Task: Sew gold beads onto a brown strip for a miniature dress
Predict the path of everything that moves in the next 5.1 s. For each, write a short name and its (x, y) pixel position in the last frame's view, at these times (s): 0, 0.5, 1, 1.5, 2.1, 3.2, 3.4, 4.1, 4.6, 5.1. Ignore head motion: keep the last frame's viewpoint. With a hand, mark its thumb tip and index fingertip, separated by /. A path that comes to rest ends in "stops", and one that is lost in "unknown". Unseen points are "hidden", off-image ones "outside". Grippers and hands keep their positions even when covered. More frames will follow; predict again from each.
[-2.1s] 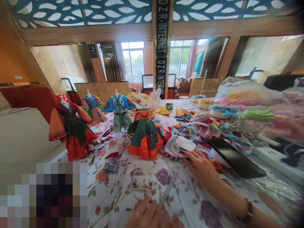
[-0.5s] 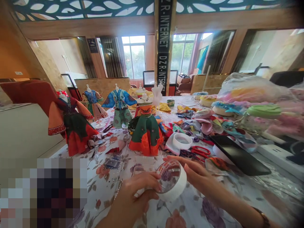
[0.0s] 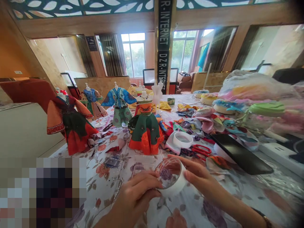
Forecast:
white tape roll with red-printed core: (171, 177) (171, 178) (167, 178) (166, 183) (170, 181) (161, 190) (159, 188) (148, 187) (142, 186) (144, 186)
left hand: (160, 188)/(165, 190) (159, 186)/(164, 192) (173, 209)/(173, 201) (174, 207)/(173, 206) (169, 209)/(172, 200) unknown
right hand: (182, 174)/(168, 158) (181, 166)/(167, 162) (173, 201)/(175, 161) (179, 212)/(180, 182) (173, 202)/(174, 164) (177, 207)/(178, 188) (173, 198)/(179, 190) (175, 189)/(179, 187) (177, 187)/(173, 182) (207, 152)/(207, 158)

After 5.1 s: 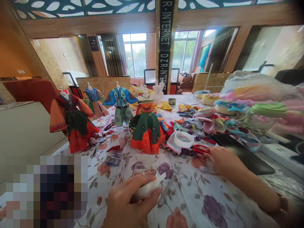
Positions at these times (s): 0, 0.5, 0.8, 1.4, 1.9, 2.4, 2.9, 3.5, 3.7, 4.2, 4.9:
white tape roll with red-printed core: (145, 184) (142, 183) (142, 183) (144, 178) (146, 170) (146, 170) (149, 170) (148, 166) (149, 167) (156, 183) (154, 187)
red-handled scissors: (199, 149) (199, 149) (201, 149) (201, 140) (204, 143) (197, 145) (190, 155) (199, 151) (213, 138) (183, 171) (184, 174)
plain white tape roll: (184, 140) (184, 140) (184, 140) (182, 132) (188, 137) (184, 143) stops
orange patterned fabric scrap: hidden hidden hidden hidden hidden (205, 149) (191, 173) (200, 165) (208, 142) (203, 150) (203, 150)
left hand: (155, 190)/(154, 181) (152, 183)/(152, 179) (152, 182)/(152, 177) (155, 181)/(154, 173) (147, 174)/(150, 164) (142, 171)/(152, 167) (147, 175)/(157, 170) (144, 173)/(153, 169) (145, 174)/(153, 168) (155, 185)/(165, 182) (154, 187)/(164, 186)
right hand: (207, 151)/(207, 158) (202, 152)/(204, 153) (208, 151)/(207, 153) (211, 147)/(206, 140) (212, 147)/(209, 148) (197, 145)/(196, 143) (184, 156)/(182, 157) (202, 158)/(199, 154) (215, 142)/(215, 139) (176, 178)/(180, 174) (178, 181)/(181, 183)

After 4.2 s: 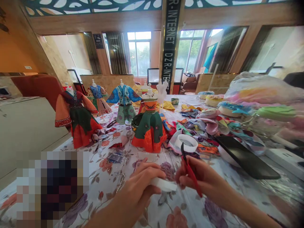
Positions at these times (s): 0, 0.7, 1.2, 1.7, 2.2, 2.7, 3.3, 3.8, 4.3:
white tape roll with red-printed core: (158, 181) (156, 185) (143, 177) (142, 178) (142, 178) (142, 177) (143, 176) (143, 177) (142, 182)
red-handled scissors: (190, 170) (191, 173) (191, 193) (192, 215) (192, 214) stops
left hand: (157, 183)/(167, 180) (156, 185)/(166, 184) (146, 177)/(157, 177) (144, 173)/(156, 176) (142, 172)/(158, 178) (142, 173)/(161, 178) (142, 172)/(161, 175) (144, 174)/(157, 179) (154, 194)/(158, 188)
right hand: (179, 177)/(182, 174) (180, 180)/(183, 183) unknown

